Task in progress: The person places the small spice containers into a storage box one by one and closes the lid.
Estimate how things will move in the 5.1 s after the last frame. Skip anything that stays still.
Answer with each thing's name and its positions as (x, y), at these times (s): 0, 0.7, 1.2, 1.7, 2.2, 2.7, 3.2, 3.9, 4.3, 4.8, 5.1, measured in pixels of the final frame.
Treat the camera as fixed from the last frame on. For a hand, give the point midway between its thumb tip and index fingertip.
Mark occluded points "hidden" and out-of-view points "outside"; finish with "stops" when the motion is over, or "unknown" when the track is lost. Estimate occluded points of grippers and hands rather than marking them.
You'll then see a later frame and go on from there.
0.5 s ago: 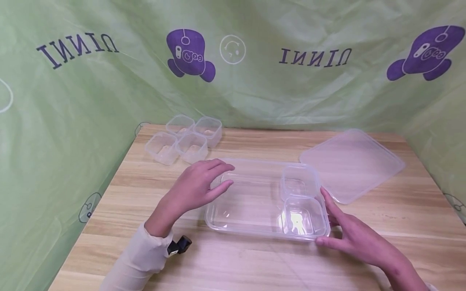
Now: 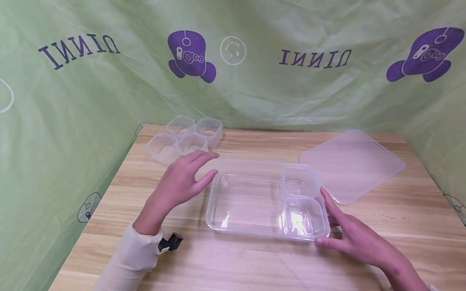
left hand: (217, 165) (190, 158) (179, 151) (166, 146) (163, 148) (159, 151) (159, 153) (158, 154) (156, 152) (154, 150) (154, 148)

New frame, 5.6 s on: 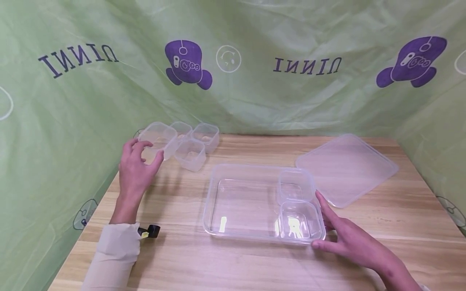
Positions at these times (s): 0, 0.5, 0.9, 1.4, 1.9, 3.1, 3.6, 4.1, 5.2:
small clear plastic spice container: (159, 142) (170, 141) (182, 141) (197, 146) (212, 152) (246, 183) (252, 198) (255, 202) (261, 215)
left hand: (154, 149) (164, 151) (175, 153) (189, 160) (203, 167) (231, 198) (237, 211) (239, 215) (247, 226)

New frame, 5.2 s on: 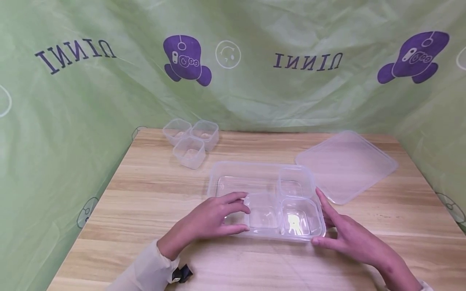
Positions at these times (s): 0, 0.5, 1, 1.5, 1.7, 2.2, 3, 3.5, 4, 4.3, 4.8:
left hand: (247, 223) (250, 224) (252, 223) (253, 221) (253, 219) (252, 219) (252, 217) (251, 214) (239, 200) (231, 192) (215, 176)

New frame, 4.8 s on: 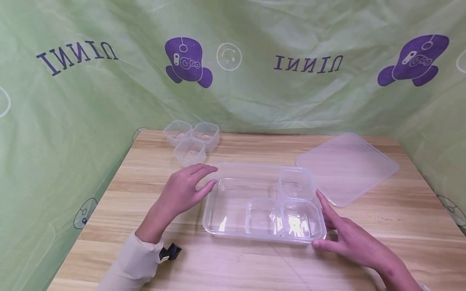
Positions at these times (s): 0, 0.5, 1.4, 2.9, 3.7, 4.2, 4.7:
left hand: (216, 177) (204, 166) (187, 156) (184, 161) (187, 165) stops

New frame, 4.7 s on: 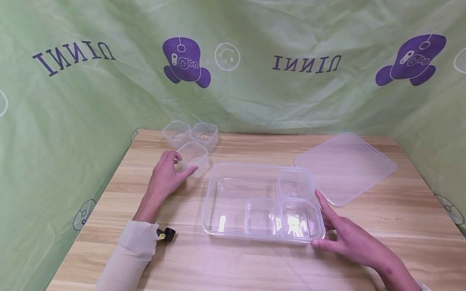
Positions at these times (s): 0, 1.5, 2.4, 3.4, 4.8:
small clear plastic spice container: (193, 158) (205, 150) (232, 161) (249, 175) (259, 183)
left hand: (187, 164) (197, 160) (221, 172) (238, 185) (251, 191)

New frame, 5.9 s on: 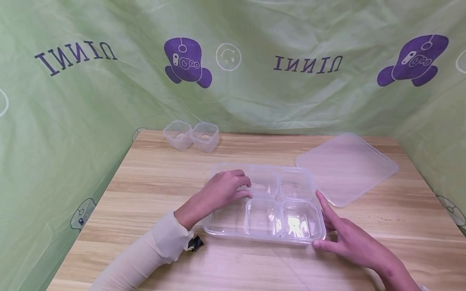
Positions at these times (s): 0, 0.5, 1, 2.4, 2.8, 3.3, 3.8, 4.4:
left hand: (251, 194) (250, 193) (249, 194) (244, 183) (235, 175) (216, 162) (204, 149) (184, 137)

